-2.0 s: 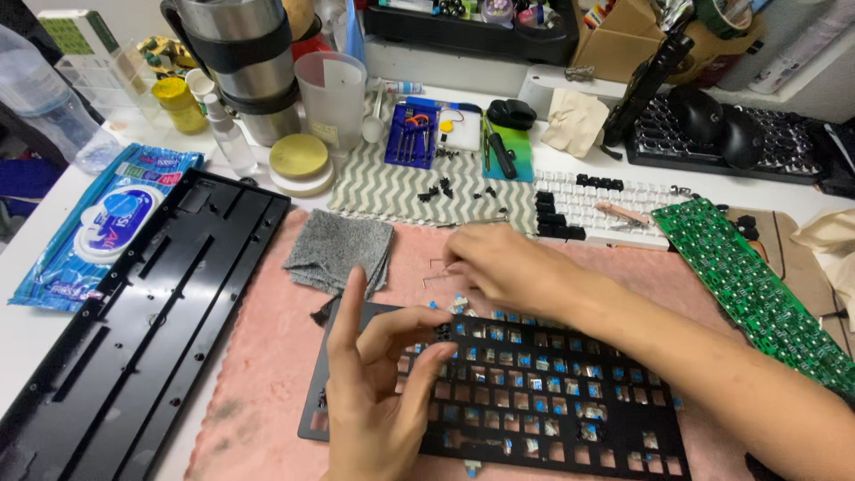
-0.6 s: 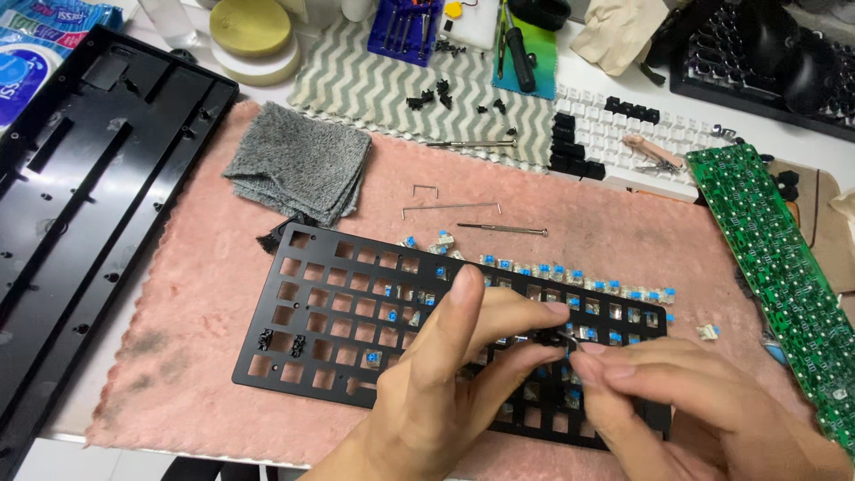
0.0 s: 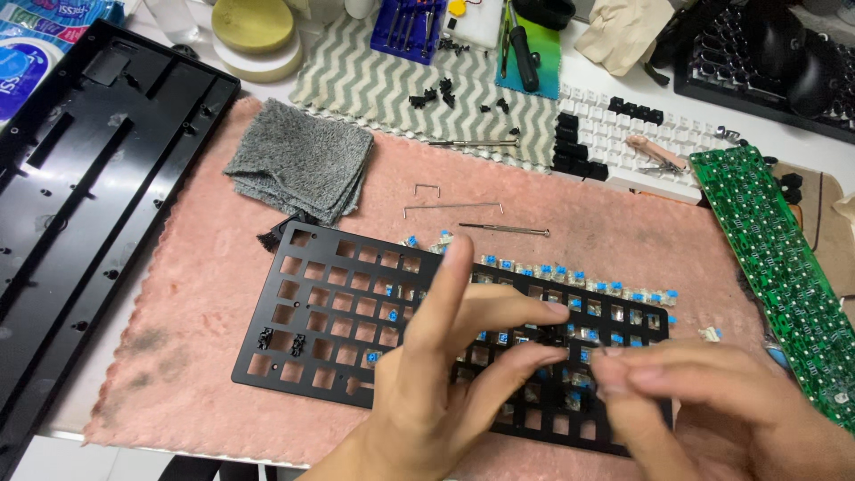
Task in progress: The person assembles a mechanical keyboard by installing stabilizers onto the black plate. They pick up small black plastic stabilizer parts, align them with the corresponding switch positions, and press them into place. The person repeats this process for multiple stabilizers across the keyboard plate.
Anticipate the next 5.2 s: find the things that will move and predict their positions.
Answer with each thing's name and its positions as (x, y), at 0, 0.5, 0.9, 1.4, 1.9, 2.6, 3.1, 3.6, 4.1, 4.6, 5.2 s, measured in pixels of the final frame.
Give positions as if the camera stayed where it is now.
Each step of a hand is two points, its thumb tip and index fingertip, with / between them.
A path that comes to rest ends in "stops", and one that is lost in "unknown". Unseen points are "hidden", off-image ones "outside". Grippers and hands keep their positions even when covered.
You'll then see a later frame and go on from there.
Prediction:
black plastic stabilizer housing: (549, 335) (559, 346) (564, 351) (573, 367) (573, 369) (559, 359) (560, 356) (565, 357) (564, 356) (558, 354) (555, 353)
short bent metal stabilizer wire: (585, 345) (583, 339) (572, 348) (578, 369) (583, 389) (567, 368) (564, 366) (573, 366) (575, 369) (571, 368) hidden
left hand: (551, 354)/(455, 253) (560, 368)/(509, 252) (569, 376)/(543, 293) (574, 379)/(561, 336) (572, 387)/(526, 333) (558, 371)/(508, 309) (551, 366)/(507, 299) (559, 376)/(506, 285) (561, 376)/(503, 279) (559, 376)/(502, 278) (555, 380)/(497, 258)
right hand: (598, 360)/(625, 368) (596, 357)/(603, 313) (556, 361)/(578, 344) (572, 360)/(584, 352) (593, 402)/(604, 390) (587, 403)/(573, 366) (572, 404)/(570, 375) (597, 381)/(582, 361) (573, 395)/(588, 367) (574, 396)/(587, 372) (564, 389)/(605, 344)

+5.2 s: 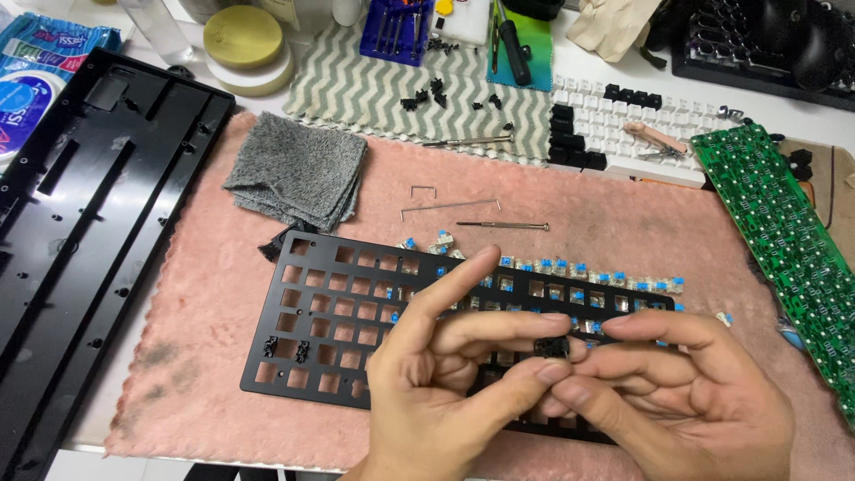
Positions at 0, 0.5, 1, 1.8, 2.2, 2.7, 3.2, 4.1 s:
black plastic stabilizer housing: (549, 347) (552, 354) (540, 359) (551, 346) (552, 345) (554, 352) (518, 330) (531, 363)
black plastic stabilizer housing: hidden hidden hidden (573, 344) (587, 357) (623, 353) (599, 371) (566, 383)
short bent metal stabilizer wire: hidden hidden hidden (564, 384) (567, 380) (575, 382) (551, 336) (563, 357)
left hand: (550, 375)/(488, 256) (557, 377)/(513, 263) (552, 378)/(516, 275) (558, 366)/(527, 269) (565, 366)/(536, 271) (569, 371)/(563, 340) (546, 343)/(518, 298) (567, 357)/(551, 351)
right hand: (566, 382)/(605, 336) (564, 386)/(605, 370) (555, 389)/(595, 396) (601, 353)/(553, 303) (602, 360)/(578, 339) (632, 357)/(630, 342) (592, 396)/(614, 372) (555, 406)/(663, 369)

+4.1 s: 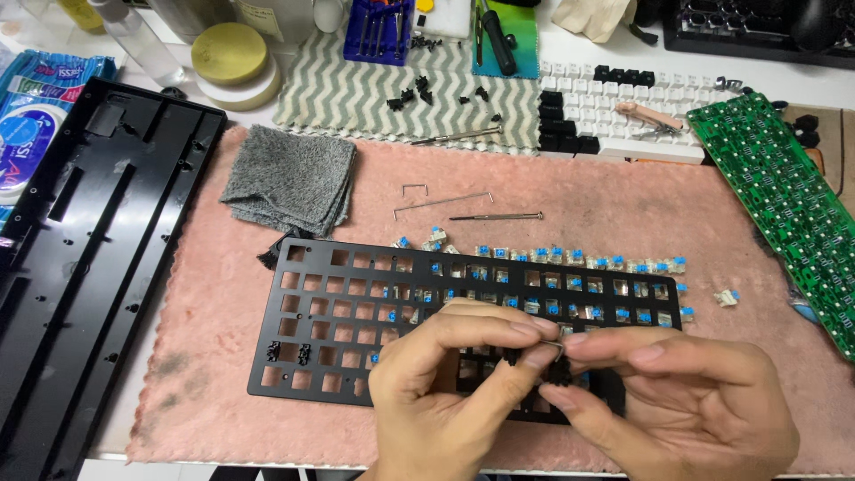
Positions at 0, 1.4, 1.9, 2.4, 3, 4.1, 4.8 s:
black plastic stabilizer housing: (513, 354) (527, 368) (529, 366) (532, 364) (546, 370) (597, 401) (589, 398)
black plastic stabilizer housing: (558, 371) (570, 365) (567, 363) (570, 357) (584, 368) (621, 395) (611, 393)
short bent metal stabilizer wire: (550, 346) (567, 347) (563, 349) (555, 347) (564, 353) (608, 380) (598, 379)
left hand: (550, 347)/(531, 341) (548, 358)/(556, 352) (550, 366)/(553, 349) (556, 371)/(557, 342) (563, 396)/(556, 344) (602, 431)/(600, 386) (597, 428)/(591, 382)
right hand: (550, 395)/(653, 353) (563, 392)/(657, 360) (566, 386)/(645, 359) (573, 387)/(619, 330) (588, 399)/(631, 339) (616, 416)/(641, 370) (607, 423)/(638, 372)

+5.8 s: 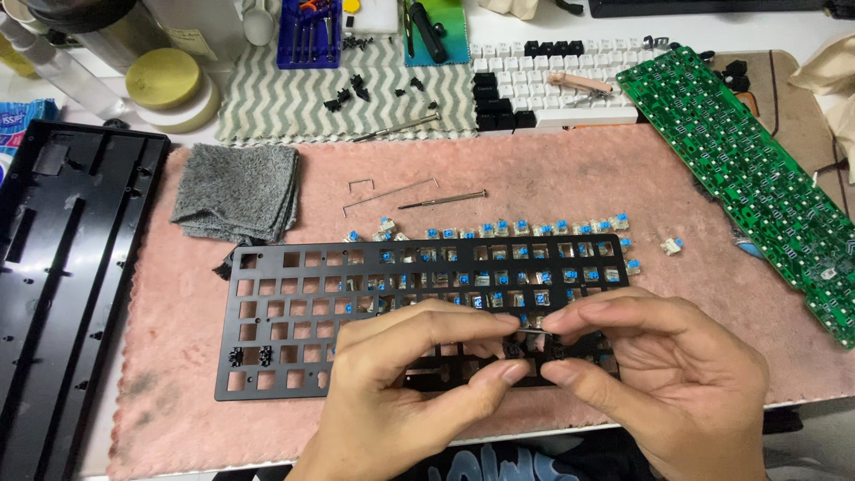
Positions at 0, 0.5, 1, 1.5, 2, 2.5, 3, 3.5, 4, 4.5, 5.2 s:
black plastic stabilizer housing: (513, 347) (537, 346) (589, 311) (565, 323) (565, 322) (558, 328) (569, 297) (579, 287) (543, 296) (551, 321) (561, 316)
black plastic stabilizer housing: (553, 347) (575, 343) (624, 305) (597, 316) (602, 320) (594, 324) (601, 319) (594, 325) (563, 329) (526, 334) (539, 313)
short bent metal stabilizer wire: (532, 330) (551, 330) (604, 294) (575, 307) (577, 309) (570, 312) (590, 304) (586, 305) (550, 309) (542, 336) (551, 322)
left hand: (522, 372)/(513, 328) (530, 373)/(520, 298) (448, 301)/(443, 269) (469, 320)/(470, 303) (498, 338)/(492, 311) (525, 362)/(519, 318) (475, 326)/(473, 295) (531, 362)/(535, 326) (540, 340)/(540, 322) (528, 352)/(533, 321) (530, 332)/(548, 303)
right hand: (555, 381)/(589, 316) (576, 375)/(612, 311) (618, 325)/(659, 275) (597, 340)/(622, 287) (600, 329)/(606, 304) (588, 332)/(595, 319) (594, 312)/(607, 311) (582, 326)/(607, 314) (550, 337)/(561, 325) (575, 350)/(573, 322) (565, 331)/(575, 308)

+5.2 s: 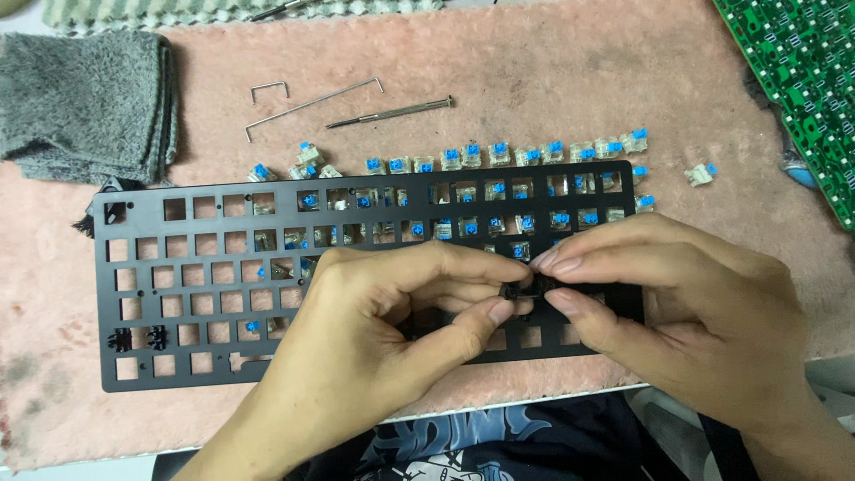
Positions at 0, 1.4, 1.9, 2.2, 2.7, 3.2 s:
black plastic stabilizer housing: (509, 290) (501, 282) (495, 280) hidden hidden hidden
left hand: (494, 318)/(523, 275) (488, 288)/(513, 268) (481, 297)/(505, 256) (499, 383)/(492, 258) (499, 358)/(487, 270) (501, 356)/(488, 270)
right hand: (545, 301)/(561, 275) (533, 296)/(543, 282) (534, 298)/(548, 283) (537, 305)/(545, 278) (534, 300)/(543, 278) (542, 282)/(541, 285)

